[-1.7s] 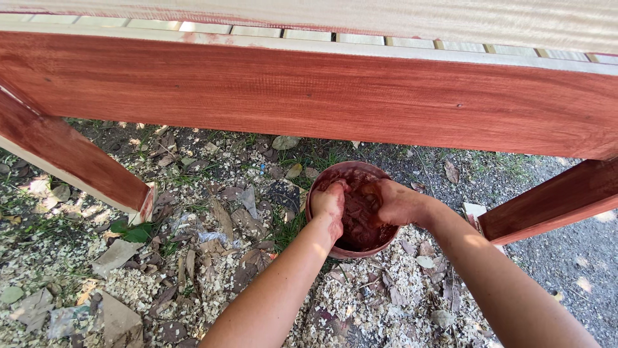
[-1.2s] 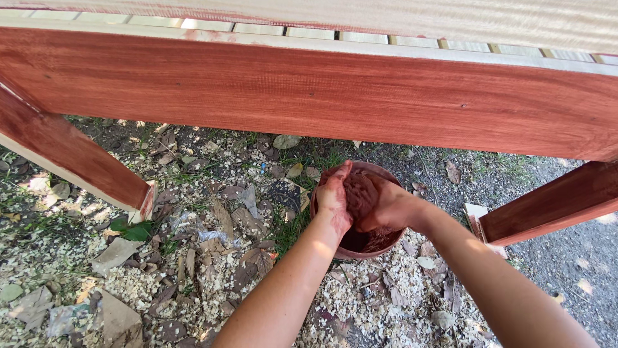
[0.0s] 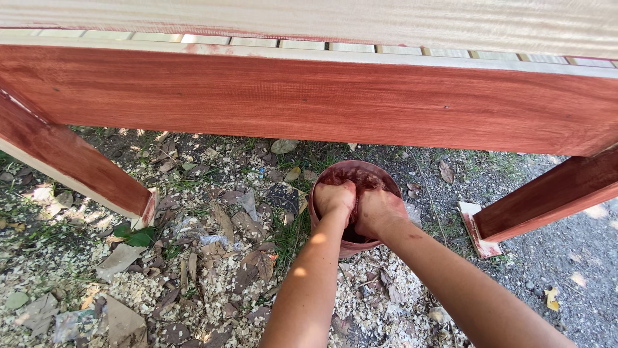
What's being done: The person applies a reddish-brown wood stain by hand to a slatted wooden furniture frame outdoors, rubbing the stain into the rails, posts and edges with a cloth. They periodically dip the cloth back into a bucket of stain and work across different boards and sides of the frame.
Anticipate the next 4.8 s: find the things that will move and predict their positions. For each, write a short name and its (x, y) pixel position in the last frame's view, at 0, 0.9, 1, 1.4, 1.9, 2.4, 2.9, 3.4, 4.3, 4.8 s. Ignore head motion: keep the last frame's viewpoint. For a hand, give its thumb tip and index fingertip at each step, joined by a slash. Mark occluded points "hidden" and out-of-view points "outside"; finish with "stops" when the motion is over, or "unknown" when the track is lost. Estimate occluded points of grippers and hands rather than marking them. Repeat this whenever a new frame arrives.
stain-soaked reddish-brown cloth: (356, 201) (367, 187) (365, 190) (368, 195) (420, 163) (489, 127) outside outside (550, 202) (550, 189)
left hand: (350, 184)/(341, 183) (352, 163)/(351, 163) (354, 167)/(349, 163) (356, 188)/(345, 162) (405, 167)/(395, 133) (469, 122)/(473, 92) outside outside (503, 140)/(558, 178) (613, 119)/(561, 105)
right hand: (361, 221)/(365, 207) (381, 188)/(380, 176) (382, 182)/(376, 177) (400, 176)/(394, 178) (433, 172)/(428, 162) (522, 129)/(491, 120) outside outside/(617, 126) (614, 163)/(595, 137) (598, 185)/(558, 174)

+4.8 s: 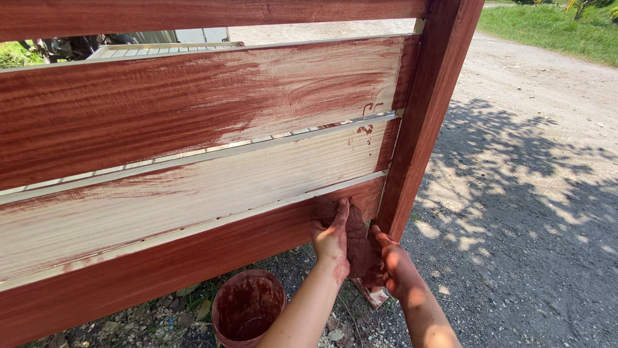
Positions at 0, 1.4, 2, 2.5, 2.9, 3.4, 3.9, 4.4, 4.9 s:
stain-soaked reddish-brown cloth: (355, 242) (367, 236) (388, 56) (76, 117) (416, 39) (306, 56) (414, 85) (324, 110) (375, 116)
left hand: (345, 202)/(334, 195) (340, 195)/(336, 203) (225, 200)/(222, 186) (149, 222)/(141, 203) (206, 213)/(209, 197) (213, 197)/(213, 178) (214, 201)/(215, 184) (161, 197)/(157, 171) (169, 199)/(165, 176)
right hand: (378, 228)/(364, 227) (401, 210)/(362, 207) (351, 58)/(386, 50) (92, 151)/(75, 115) (396, 42)/(421, 28) (297, 83)/(310, 49) (404, 85)/(421, 79) (302, 120)/(328, 109) (358, 125)/(377, 107)

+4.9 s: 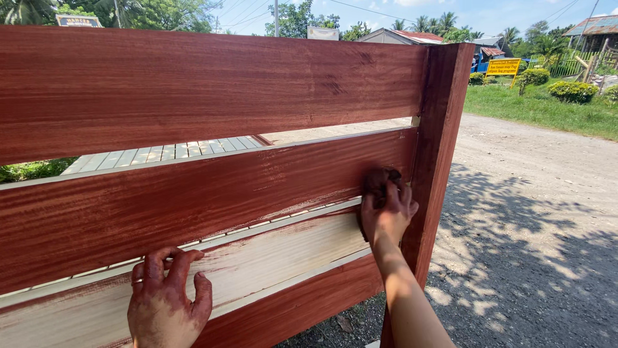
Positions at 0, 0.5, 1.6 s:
stain-soaked reddish-brown cloth: (380, 189) (400, 186) (406, 152)
left hand: (199, 276)/(196, 254) (235, 273)/(236, 250) (215, 288)/(219, 267)
right hand: (365, 197)/(380, 181) (391, 186)/(404, 178) (405, 150)/(417, 140)

